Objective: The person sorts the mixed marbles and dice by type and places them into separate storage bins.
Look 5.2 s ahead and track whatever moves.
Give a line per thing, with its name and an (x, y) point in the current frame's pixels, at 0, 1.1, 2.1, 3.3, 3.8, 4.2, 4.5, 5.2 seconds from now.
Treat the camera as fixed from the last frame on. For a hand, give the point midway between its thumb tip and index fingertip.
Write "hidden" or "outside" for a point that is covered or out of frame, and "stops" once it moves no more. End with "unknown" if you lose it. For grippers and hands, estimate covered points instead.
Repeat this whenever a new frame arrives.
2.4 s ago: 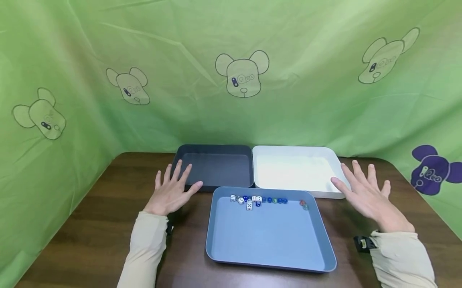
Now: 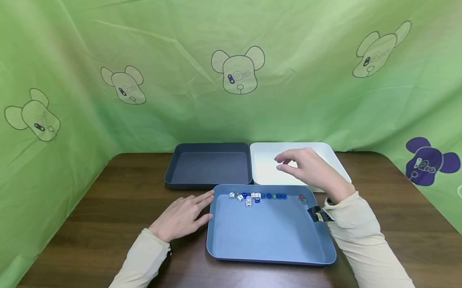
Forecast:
white die: (248, 204) (248, 204) (248, 204) (248, 206) (247, 199) (245, 191) (244, 188) (239, 185)
right hand: (288, 165) (267, 179) (261, 198) (260, 205) (260, 197) (258, 191) (257, 187) (253, 183)

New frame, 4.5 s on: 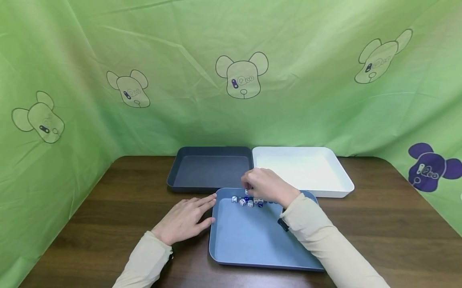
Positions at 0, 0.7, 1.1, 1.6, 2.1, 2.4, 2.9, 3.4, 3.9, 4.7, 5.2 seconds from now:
white die: (247, 192) (242, 188) (240, 186) (237, 180) (237, 173) (237, 172) stops
right hand: (260, 191) (256, 187) (253, 184) (250, 179) (251, 172) stops

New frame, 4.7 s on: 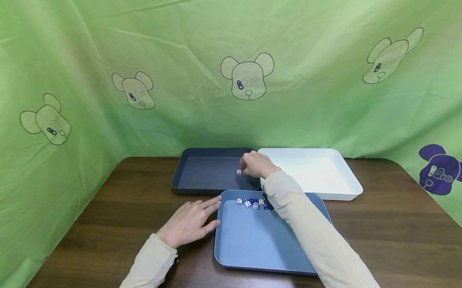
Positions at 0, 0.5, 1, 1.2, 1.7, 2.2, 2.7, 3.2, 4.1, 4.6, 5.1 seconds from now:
white die: (239, 202) (239, 202) (239, 202) (239, 202) (239, 202) (239, 202) (239, 202) (239, 202) (238, 201) (235, 197) (235, 188)
right hand: (255, 172) (255, 172) (257, 174) (257, 176) (256, 179) (253, 187) (251, 195) (252, 200) (252, 204) (244, 197) (246, 189)

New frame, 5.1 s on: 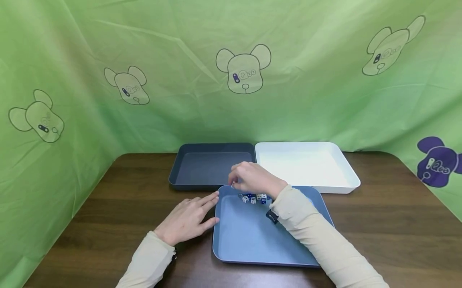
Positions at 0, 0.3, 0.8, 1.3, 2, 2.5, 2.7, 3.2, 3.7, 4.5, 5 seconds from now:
white die: (232, 185) (235, 179) (236, 169) hidden hidden (235, 167) (233, 168) (229, 167) stops
right hand: (244, 186) (246, 179) (251, 171) (252, 168) (252, 166) (250, 167) stops

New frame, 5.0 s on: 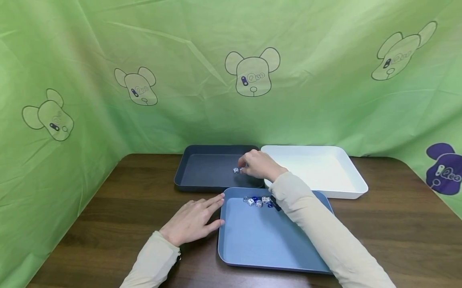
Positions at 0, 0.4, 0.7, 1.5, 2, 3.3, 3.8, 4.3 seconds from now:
right hand: (252, 170) (253, 172) (255, 174) (257, 182) (262, 189) (260, 201) stops

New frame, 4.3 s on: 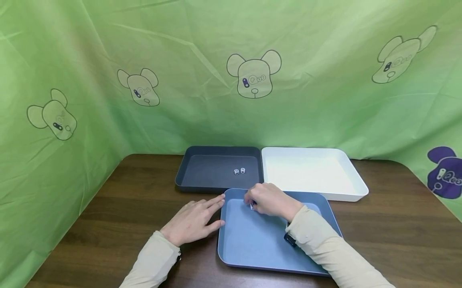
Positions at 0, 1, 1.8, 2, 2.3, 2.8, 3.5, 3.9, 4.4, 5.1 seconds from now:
white die: (251, 206) (250, 193) (248, 188) (247, 186) (248, 182) (248, 178) (243, 173) stops
right hand: (262, 204) (260, 191) (258, 187) (258, 185) (257, 181) (258, 175) (253, 167) (252, 165) (251, 165) (255, 166)

